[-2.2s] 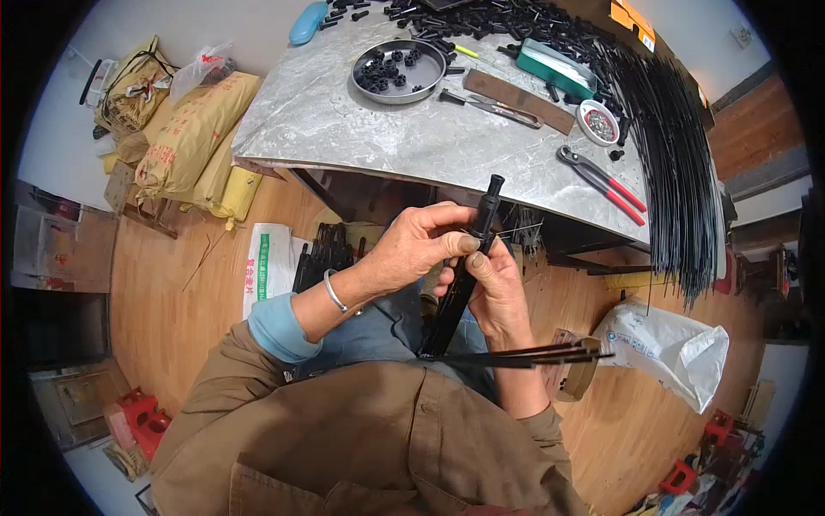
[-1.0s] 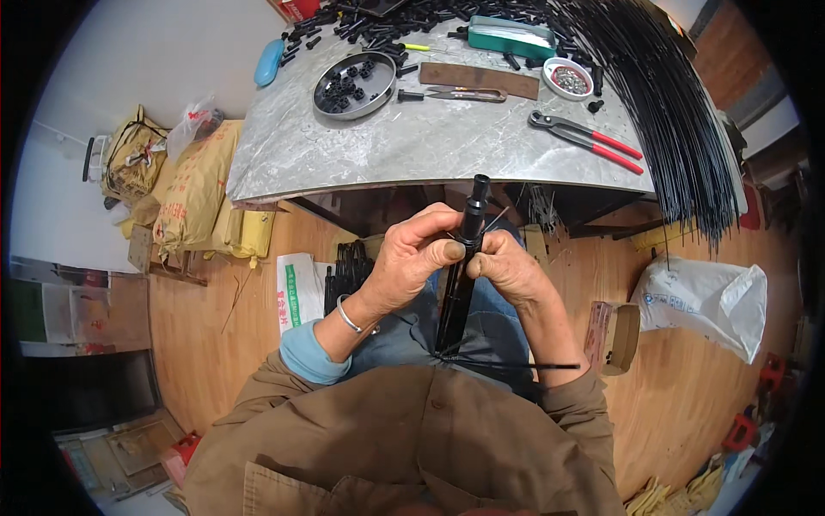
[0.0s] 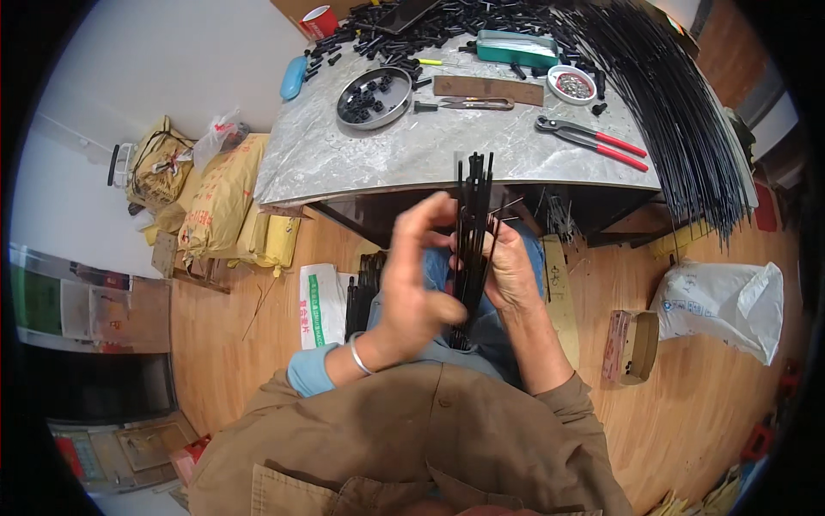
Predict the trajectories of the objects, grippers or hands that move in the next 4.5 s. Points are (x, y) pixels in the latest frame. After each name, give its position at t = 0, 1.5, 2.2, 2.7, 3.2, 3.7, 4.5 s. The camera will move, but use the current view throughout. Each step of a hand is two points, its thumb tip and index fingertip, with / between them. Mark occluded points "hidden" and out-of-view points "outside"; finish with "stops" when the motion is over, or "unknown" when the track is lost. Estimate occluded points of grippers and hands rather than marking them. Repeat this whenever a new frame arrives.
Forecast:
black umbrella rib bundle with runner: (470, 258) (450, 271) (444, 266) (452, 266) (456, 266) (457, 266) (455, 247)
left hand: (467, 269)/(437, 195) (458, 231)/(457, 212) (453, 227)/(460, 210) (461, 232)/(465, 213) (461, 220)/(479, 213) (473, 220)/(487, 216) (459, 204)/(477, 205)
right hand: (472, 230)/(458, 219) (452, 246)/(464, 253) (446, 244)/(459, 255) (462, 244)/(465, 253) (464, 245)/(470, 241) (466, 242)/(476, 236) (479, 221)/(479, 221)

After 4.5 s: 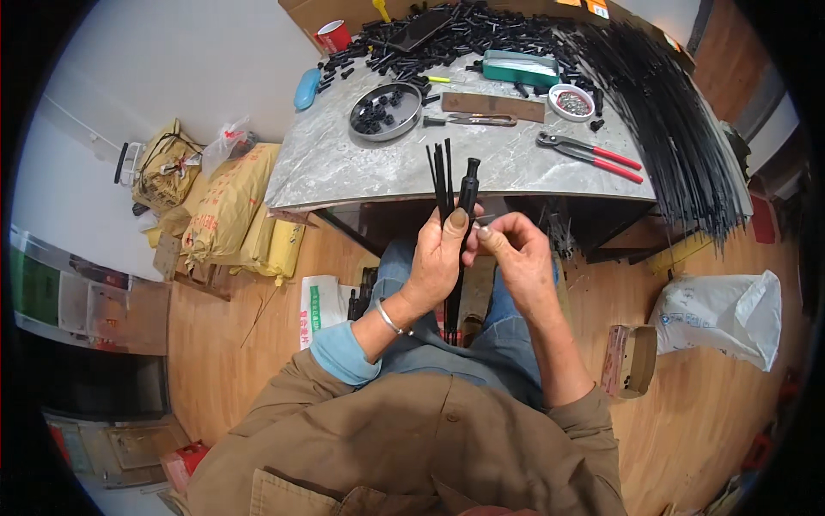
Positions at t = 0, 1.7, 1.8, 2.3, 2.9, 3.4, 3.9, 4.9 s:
black umbrella rib bundle with runner: (456, 253) (451, 252) (451, 251) (452, 255) (440, 257) (444, 260) stops
red-handled pincers: (588, 154) (516, 260) (514, 264) (500, 302) (499, 297) (505, 288) (505, 305) (516, 286)
left hand: (461, 211)/(478, 213) (459, 207)/(477, 219) (460, 207)/(477, 220) (456, 217)/(479, 240) (445, 222)/(471, 240) (451, 220)/(474, 244) (449, 223)/(478, 251) (459, 221)/(484, 247)
right hand: (479, 228)/(480, 228) (542, 284)/(552, 275) (535, 295)/(546, 286) (525, 327)/(517, 329) (522, 332)/(520, 321) (528, 335)/(524, 318) (520, 320)/(506, 328) (533, 316)/(555, 319)

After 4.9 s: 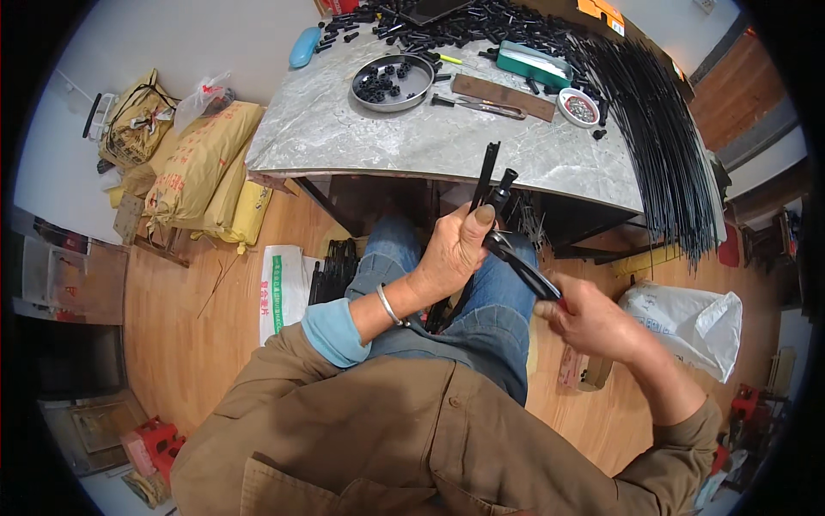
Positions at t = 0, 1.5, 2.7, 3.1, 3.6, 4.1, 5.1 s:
red-handled pincers: (535, 281) (536, 272) (508, 279) (501, 279) (534, 265) (498, 280) (538, 282)
left hand: (483, 209)/(493, 237) (485, 213)/(488, 223) (486, 209)/(485, 218) (483, 203)/(481, 224) (500, 206)/(492, 225) (500, 205)/(496, 227) (495, 210)/(495, 233)
right hand: (535, 310)/(554, 314) (554, 299)/(563, 277) (508, 303)/(520, 292) (496, 303)/(514, 288) (546, 289)/(548, 262) (490, 299)/(505, 287) (541, 317)/(543, 294)

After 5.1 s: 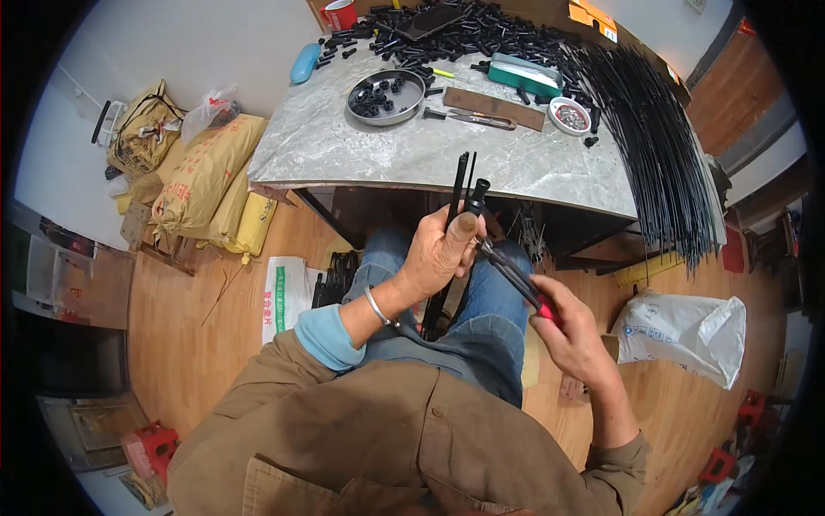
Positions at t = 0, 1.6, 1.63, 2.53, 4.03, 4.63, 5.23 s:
black umbrella rib bundle with runner: (449, 254) (449, 258) (449, 259) (447, 249) (427, 226) (438, 216) (452, 214)
red-handled pincers: (526, 289) (524, 313) (527, 311) (523, 289) (512, 240) (574, 110) (590, 95)
left hand: (476, 216)/(481, 240) (471, 222)/(481, 246) (473, 223)/(482, 246) (470, 208)/(482, 240) (439, 171)/(456, 202) (447, 169)/(465, 203) (470, 171)/(483, 206)
right hand: (530, 323)/(532, 300) (534, 350)/(537, 347) (535, 353)/(540, 346) (521, 318)/(516, 308) (517, 255)/(527, 249) (575, 116)/(583, 117) (588, 109)/(593, 112)

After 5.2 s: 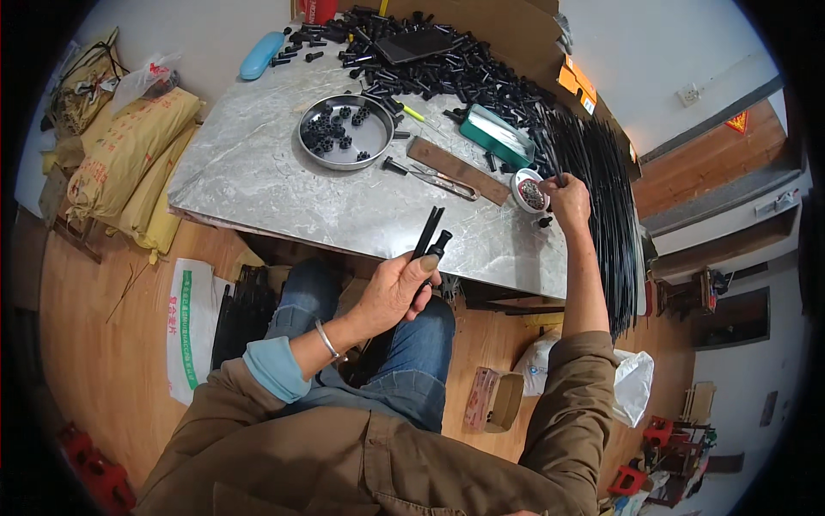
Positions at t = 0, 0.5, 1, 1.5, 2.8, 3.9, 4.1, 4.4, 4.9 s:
black umbrella rib bundle with runner: (401, 295) (403, 302) (386, 301) (389, 328) (405, 329) (411, 329) (410, 330) (403, 325) (403, 334)
red-handled pincers: (556, 170) (554, 166) (542, 216) (464, 321) (473, 338) (475, 335) (475, 336) (478, 336) (455, 409)
left hand: (431, 257)/(432, 286) (433, 263)/(434, 291) (408, 258)/(415, 281) (414, 297)/(424, 288) (436, 298)/(433, 296) (443, 298)/(437, 299) (441, 299)/(440, 301) (430, 286)/(442, 303) (443, 300)/(443, 327)
right hand: (549, 184)/(552, 187) (543, 184)/(548, 186) (526, 206)/(520, 216) (445, 292)/(423, 300) (446, 303)/(434, 310) (450, 300)/(439, 309) (448, 301)/(437, 306) (455, 304)/(441, 304) (445, 396)/(430, 389)

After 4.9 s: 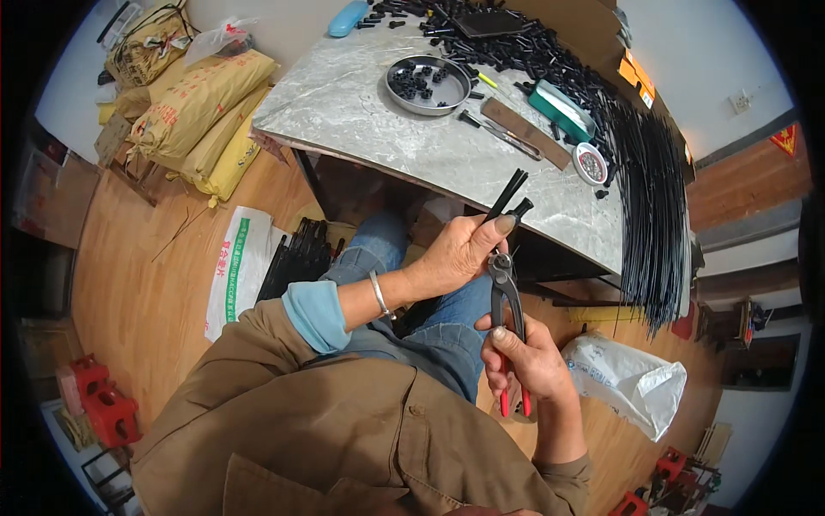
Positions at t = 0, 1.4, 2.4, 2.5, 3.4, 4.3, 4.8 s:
black umbrella rib bundle with runner: (467, 255) (451, 242) (517, 298) (516, 297) (461, 278) (468, 281) (441, 269)
red-handled pincers: (508, 329) (514, 255) (537, 190) stops
left hand: (510, 219)/(503, 259) (494, 201)/(484, 226) (449, 260)/(459, 280) (470, 275)/(476, 281) (491, 247)/(479, 247) (509, 258)/(496, 255) (459, 132)/(458, 127)
right hand: (496, 328)/(481, 324) (509, 277)/(528, 268) (554, 296)/(538, 298) (539, 288)/(525, 295) (485, 261)/(482, 258) (469, 262)/(468, 258) (461, 247)/(460, 252)

